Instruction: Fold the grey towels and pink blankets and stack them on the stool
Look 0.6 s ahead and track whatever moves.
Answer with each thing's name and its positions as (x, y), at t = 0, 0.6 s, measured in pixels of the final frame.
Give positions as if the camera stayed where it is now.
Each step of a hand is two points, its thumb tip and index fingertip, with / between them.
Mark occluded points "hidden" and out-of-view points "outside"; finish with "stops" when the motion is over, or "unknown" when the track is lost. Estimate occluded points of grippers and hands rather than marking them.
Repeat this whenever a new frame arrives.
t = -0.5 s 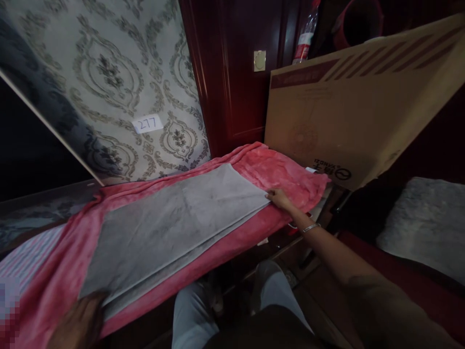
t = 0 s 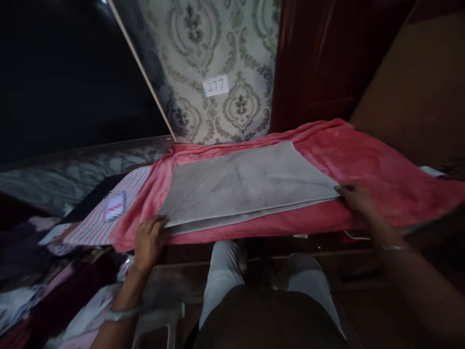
left hand: (162, 230)/(169, 225) (159, 241)/(163, 232)

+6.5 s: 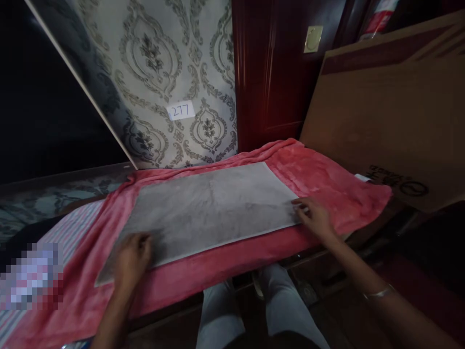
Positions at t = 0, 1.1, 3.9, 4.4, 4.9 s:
grey towel: (207, 210) (218, 221) (210, 212) (196, 212) (211, 211)
left hand: (160, 232)/(161, 232) (196, 176)/(195, 179) unknown
right hand: (295, 209)/(291, 205) (234, 170)/(233, 170) (304, 203)/(305, 204) (306, 203)/(308, 201) (303, 210)/(300, 207)

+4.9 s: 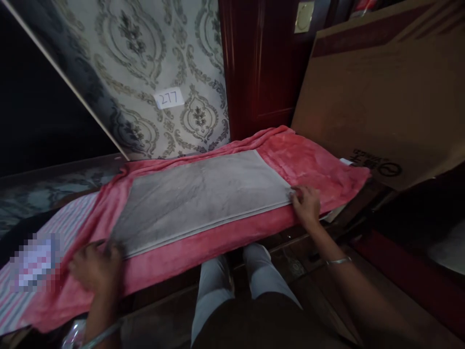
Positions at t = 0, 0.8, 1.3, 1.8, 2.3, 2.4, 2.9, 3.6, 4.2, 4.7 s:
left hand: (133, 235)/(133, 230) (193, 228)/(198, 225) (187, 232)/(191, 227) (177, 238)/(181, 236) (164, 243)/(170, 243) (165, 243)/(168, 241) (192, 224)/(196, 211) (192, 216)/(187, 203) (132, 232)/(127, 228) (190, 184)/(188, 176)
right hand: (287, 193)/(285, 190) (241, 212)/(234, 216) (246, 212)/(240, 213) (253, 212)/(248, 213) (263, 211)/(258, 212) (265, 211)/(261, 212) (249, 208)/(241, 198) (244, 199)/(242, 188) (259, 193)/(258, 183) (223, 176)/(221, 169)

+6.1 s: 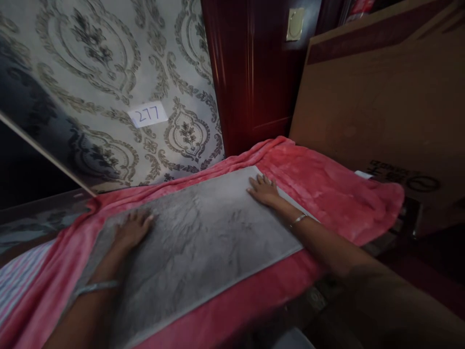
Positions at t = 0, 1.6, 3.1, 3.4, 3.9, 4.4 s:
grey towel: (200, 242) (204, 236) (235, 232) (232, 231) (229, 226) (237, 227)
right hand: (246, 190)/(249, 181) (302, 218)/(297, 207) (293, 206)/(287, 198) (231, 198)/(227, 192) (204, 193)/(198, 181) (217, 193)/(214, 181)

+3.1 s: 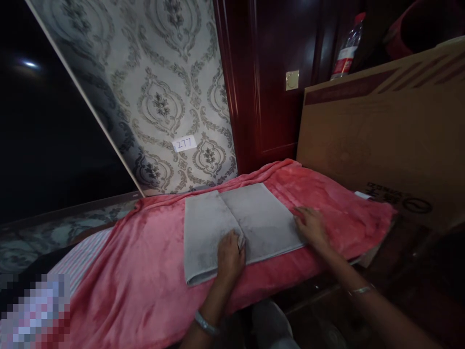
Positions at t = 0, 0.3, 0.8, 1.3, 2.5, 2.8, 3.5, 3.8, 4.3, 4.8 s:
left hand: (237, 246)/(238, 236) (234, 251)/(240, 243) (233, 250)/(240, 244) (244, 255)/(250, 251) (240, 262)/(244, 251) (237, 256)/(241, 251) (192, 280)/(196, 258) (192, 281)/(195, 260) (193, 270)/(195, 262) (191, 247)/(191, 244)
right hand: (291, 216)/(287, 209) (240, 206)/(237, 201) (219, 201)/(215, 191) (229, 202)/(228, 193) (232, 235)/(227, 231) (250, 257)/(239, 245) (257, 256)/(244, 254) (256, 256)/(244, 254) (255, 255)/(244, 253) (246, 252)/(239, 242)

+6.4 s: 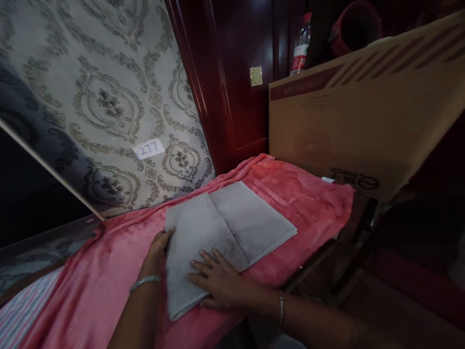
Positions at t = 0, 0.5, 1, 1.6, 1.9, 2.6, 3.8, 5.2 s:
grey towel: (224, 233) (217, 232) (204, 264) (205, 262) (201, 259) (202, 259) (181, 273) (183, 265)
left hand: (178, 228)/(175, 231) (168, 225)/(166, 220) (148, 260)/(141, 253) (216, 272)/(206, 252) (215, 272)/(206, 251) (218, 282)/(210, 256) outside (164, 296)/(157, 285)
right hand: (197, 310)/(186, 280) (190, 279)/(177, 269) outside/(161, 348) (268, 244)/(266, 226) (270, 244)/(268, 238) (258, 240)/(256, 237) (165, 334)/(154, 317) (198, 326)/(185, 302)

